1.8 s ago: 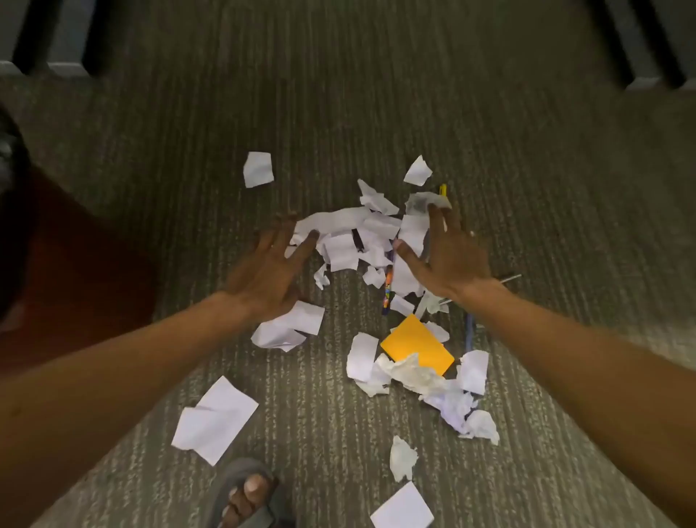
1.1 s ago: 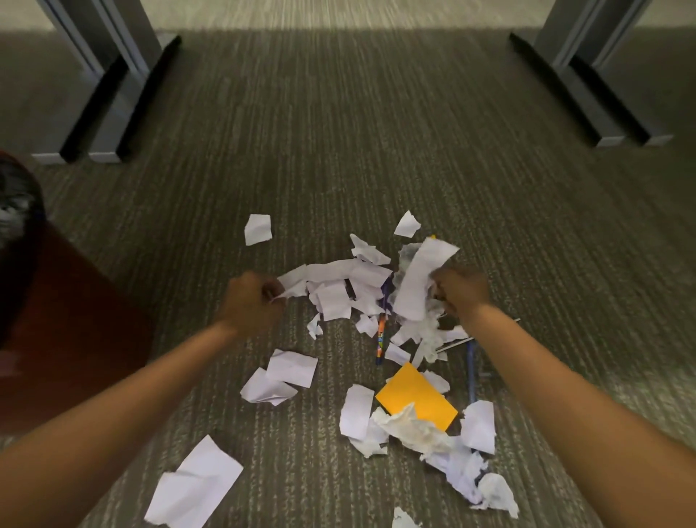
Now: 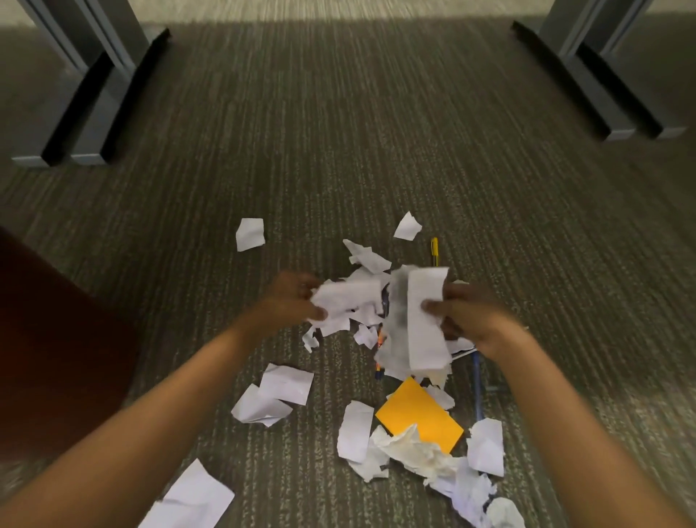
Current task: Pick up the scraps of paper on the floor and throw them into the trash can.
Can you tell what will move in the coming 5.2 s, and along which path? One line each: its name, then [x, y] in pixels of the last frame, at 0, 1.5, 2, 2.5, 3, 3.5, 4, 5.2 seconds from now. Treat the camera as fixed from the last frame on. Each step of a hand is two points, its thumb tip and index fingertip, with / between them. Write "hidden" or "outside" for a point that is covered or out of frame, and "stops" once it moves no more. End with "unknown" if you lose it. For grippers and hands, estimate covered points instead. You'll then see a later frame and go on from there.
long white paper strip: [347, 295] outside outside hidden hidden hidden hidden hidden
white paper strip with tissue: [418, 319] outside outside hidden hidden hidden hidden hidden
large folded white paper: [189, 501] [189, 501] [189, 501] [189, 501] [189, 501] [182, 524] [207, 478] [351, 463]
bunch of crumpled white paper: [273, 394] [273, 394] [273, 394] [273, 394] [273, 394] [257, 404] [354, 374] [509, 448]
left hand: [327, 318]/[326, 292] outside outside outside [254, 401]/[267, 383] outside/[217, 439] [218, 466]/[208, 459] [358, 451]/[361, 429]
right hand: [425, 310]/[425, 304] outside outside [176, 218]/[178, 188] [297, 381]/[305, 358] [255, 405]/[260, 379] [344, 387]/[351, 360] [486, 456]/[494, 445]

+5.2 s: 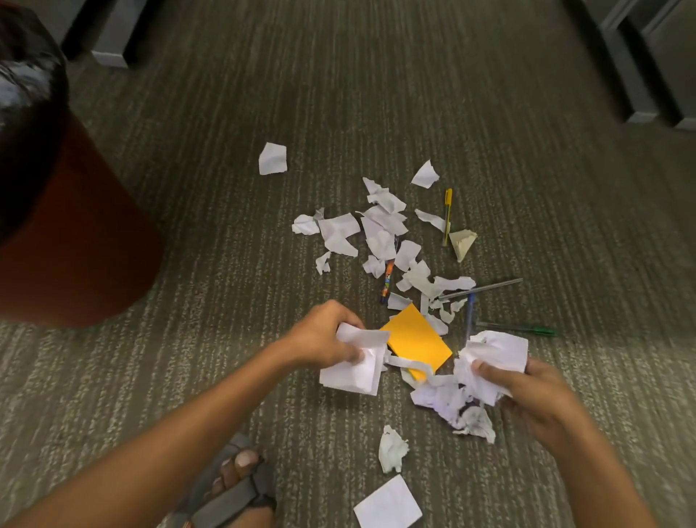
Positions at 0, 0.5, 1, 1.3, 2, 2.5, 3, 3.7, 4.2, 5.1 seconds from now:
large folded white paper: [356, 360] [383, 371] [367, 417] [383, 464] [381, 400] [405, 398] [364, 369] outside outside hidden
bunch of crumpled white paper: [492, 365] [476, 358] [457, 403] [436, 408] [498, 383] [514, 373] [460, 364] outside outside hidden
small crumpled tissue: [391, 449] [391, 449] [391, 449] [397, 464] hidden hidden hidden hidden hidden hidden
left hand: [361, 353]/[366, 338] [361, 360]/[373, 361] [362, 409]/[398, 381] [386, 441]/[404, 436] [382, 393]/[387, 385] [390, 394]/[390, 394] [371, 361]/[360, 354] outside outside [343, 269]/[347, 251]
right hand: [471, 370]/[478, 363] [472, 359]/[481, 361] [459, 419]/[457, 392] [433, 410]/[448, 384] [485, 388]/[491, 373] [508, 370]/[491, 355] [453, 362]/[441, 343] outside outside [385, 221]/[386, 206]

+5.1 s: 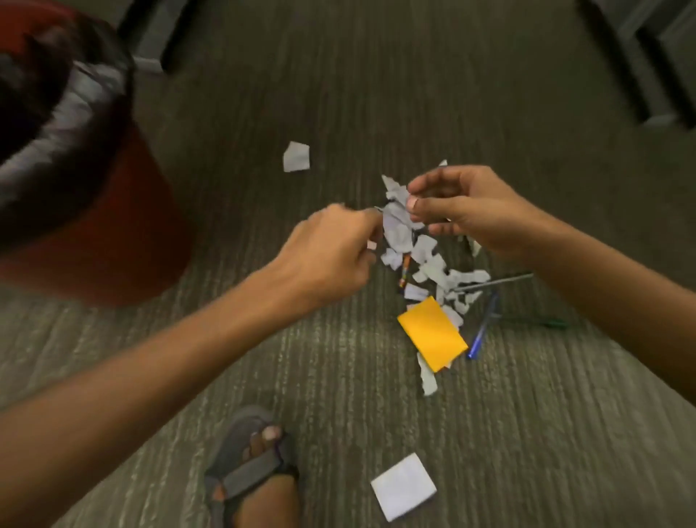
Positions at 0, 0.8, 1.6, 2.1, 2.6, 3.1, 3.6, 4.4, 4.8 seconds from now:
orange and yellow-green sticky note pad: [433, 333] [433, 333] [441, 313] [435, 310] stops
square white paper slip: [403, 487] [414, 491] [406, 382] [418, 339] [385, 294] [345, 232] [358, 233] [363, 235] [368, 234]
bunch of torn white scraps: [398, 226] [398, 226] [398, 226] [398, 226] [398, 226] [392, 217] [418, 205] [394, 213] [424, 199]
left hand: [369, 252]/[372, 236] [411, 526]/[432, 469] [415, 389]/[422, 368] [411, 333]/[421, 326] [378, 288]/[377, 283] [339, 231]/[334, 210] [346, 232]/[349, 228] [347, 233]/[356, 223] [350, 231]/[354, 220]
right hand: [409, 209]/[409, 195] [416, 369]/[449, 361] [453, 341]/[469, 325] [439, 322]/[450, 305] [410, 271]/[425, 276] [388, 246]/[391, 201] [420, 209]/[428, 195] [400, 222]/[409, 217] [420, 209]/[416, 201]

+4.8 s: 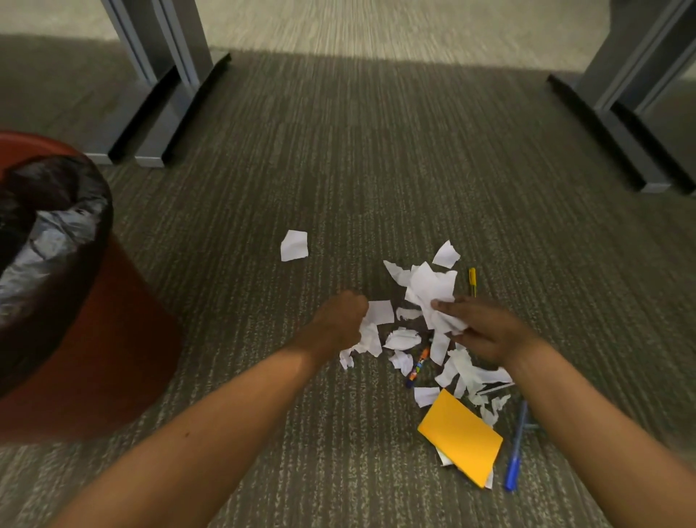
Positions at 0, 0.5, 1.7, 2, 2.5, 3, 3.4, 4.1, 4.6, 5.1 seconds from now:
square white paper slip: [373, 324] [357, 293] hidden hidden hidden hidden hidden hidden hidden hidden
bunch of torn white scraps: [433, 294] [412, 271] hidden hidden hidden hidden hidden hidden hidden hidden
squarish white paper scrap: [294, 245] [294, 245] [294, 245] [294, 245] [294, 245] [294, 245] [296, 241] [327, 269] [367, 292] [380, 312]
pointed white paper scrap: [446, 255] [446, 255] [446, 255] [446, 255] [446, 255] [446, 255] [446, 255] [444, 255] [403, 267] [392, 318]
left hand: [354, 325]/[358, 311] [345, 309]/[338, 312] outside [219, 196]/[213, 189] [363, 351]/[356, 347] [350, 324]/[344, 317] [310, 254]/[286, 235] [323, 270]/[311, 268] [368, 300]/[365, 290] [370, 292]/[396, 308]
right hand: [430, 305]/[425, 296] [412, 280]/[403, 275] outside [301, 207]/[297, 194] [397, 362]/[388, 336] [402, 307]/[403, 293] [380, 286]/[392, 265] [438, 248]/[446, 249] [408, 264]/[410, 255] [381, 316]/[395, 312]

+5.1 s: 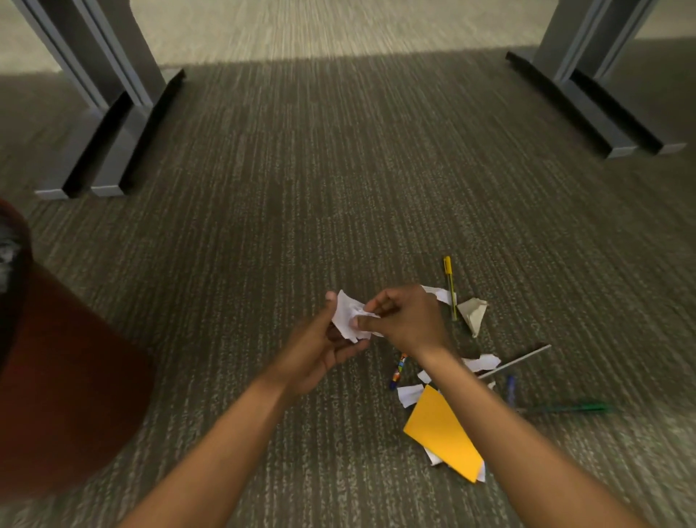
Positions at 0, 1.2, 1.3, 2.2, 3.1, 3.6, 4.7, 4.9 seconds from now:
squarish white paper scrap: [351, 316] [385, 318] [386, 316] [369, 327] [391, 340] [399, 336] [373, 344] [381, 377]
bunch of thin white scraps: [437, 294] [448, 353] [439, 357] [415, 346] [462, 321] [425, 340] hidden hidden
beige triangular paper scrap: [472, 315] [472, 315] [472, 315] [472, 315] hidden hidden [356, 326] [369, 354]
small torn white strip: [483, 363] [483, 363] [483, 363] [483, 363] [483, 363] hidden [460, 375] [471, 367]
left hand: [337, 297]/[367, 309] [391, 326]/[395, 323] [392, 324]/[396, 321] [376, 336]/[381, 330] [399, 346]/[404, 340] [406, 343]/[426, 340] [384, 336]/[387, 339] [395, 371]/[394, 367]
right hand: [352, 320]/[365, 314] [444, 344]/[449, 350] [434, 358]/[444, 364] [412, 346]/[422, 321] [476, 314]/[474, 306] [422, 338]/[435, 319] [443, 407]/[434, 372] [475, 382]/[459, 355]

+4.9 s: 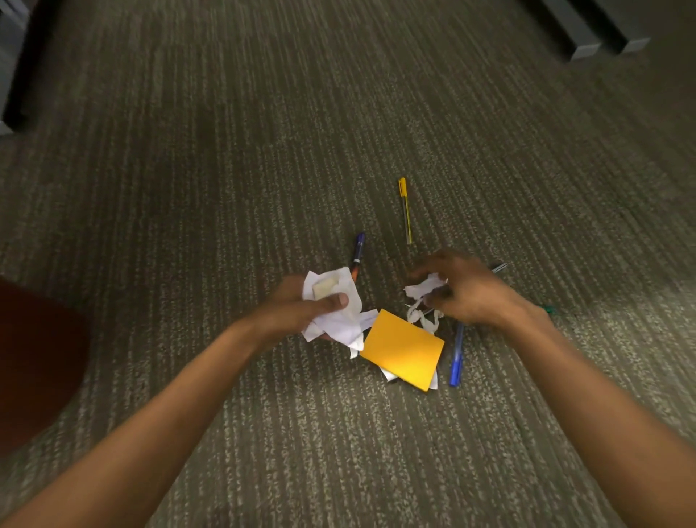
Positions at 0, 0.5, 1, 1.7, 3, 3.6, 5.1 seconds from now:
orange and yellow-green sticky note pad: [402, 348] [402, 348] [402, 348] [402, 348] [403, 331] [409, 270] [409, 270]
squarish white paper scrap: [333, 306] [353, 333] [364, 323] [341, 331] [314, 319] [311, 327] [292, 309]
beige triangular paper scrap: [324, 286] [354, 313] [341, 313] [323, 313] [286, 309] [283, 315] [270, 294]
small torn white strip: [425, 287] [448, 275] [465, 319] [406, 313] hidden hidden hidden
creased white paper piece: hidden hidden hidden [398, 375] [398, 375] [398, 375] [341, 353]
left hand: [345, 298]/[346, 294] [369, 327]/[361, 321] [374, 318]/[357, 314] [348, 322]/[348, 321] [322, 307]/[325, 314] [320, 314]/[323, 323] [304, 300]/[306, 299]
right hand: [428, 300]/[413, 277] [451, 266]/[448, 261] [463, 309]/[457, 305] [400, 311]/[401, 296] [426, 359]/[419, 343] [453, 281]/[461, 270] [366, 325]/[373, 300]

